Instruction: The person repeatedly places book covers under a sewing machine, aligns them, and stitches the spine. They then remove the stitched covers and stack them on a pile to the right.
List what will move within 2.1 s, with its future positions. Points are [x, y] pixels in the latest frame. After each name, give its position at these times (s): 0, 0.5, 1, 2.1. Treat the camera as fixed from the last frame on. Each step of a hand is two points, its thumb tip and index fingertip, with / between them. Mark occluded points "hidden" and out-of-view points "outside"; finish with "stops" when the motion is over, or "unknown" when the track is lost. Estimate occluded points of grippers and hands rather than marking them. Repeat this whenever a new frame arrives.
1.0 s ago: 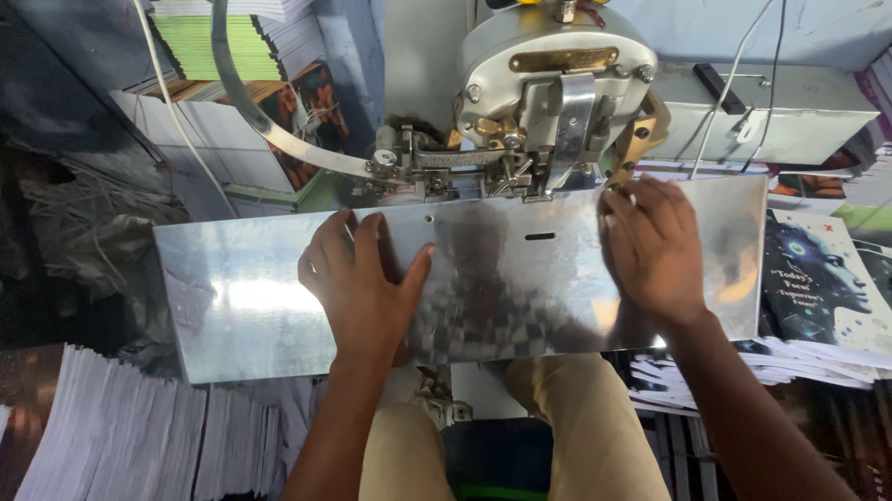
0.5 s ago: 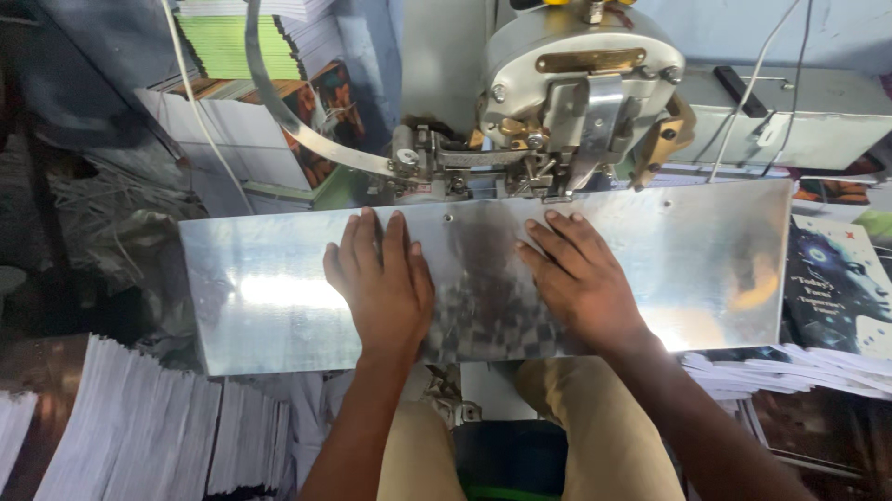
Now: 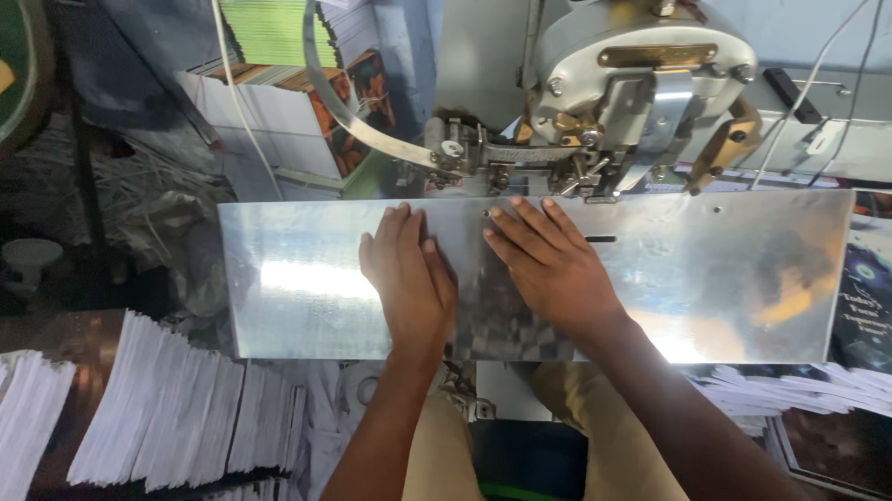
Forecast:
left hand: [427, 244]/[416, 212] [410, 247]/[411, 235] [415, 247]/[390, 221] [380, 262]/[358, 223]
right hand: [513, 263]/[490, 231] [454, 253]/[424, 219] [418, 241]/[396, 201] [384, 243]/[412, 194]

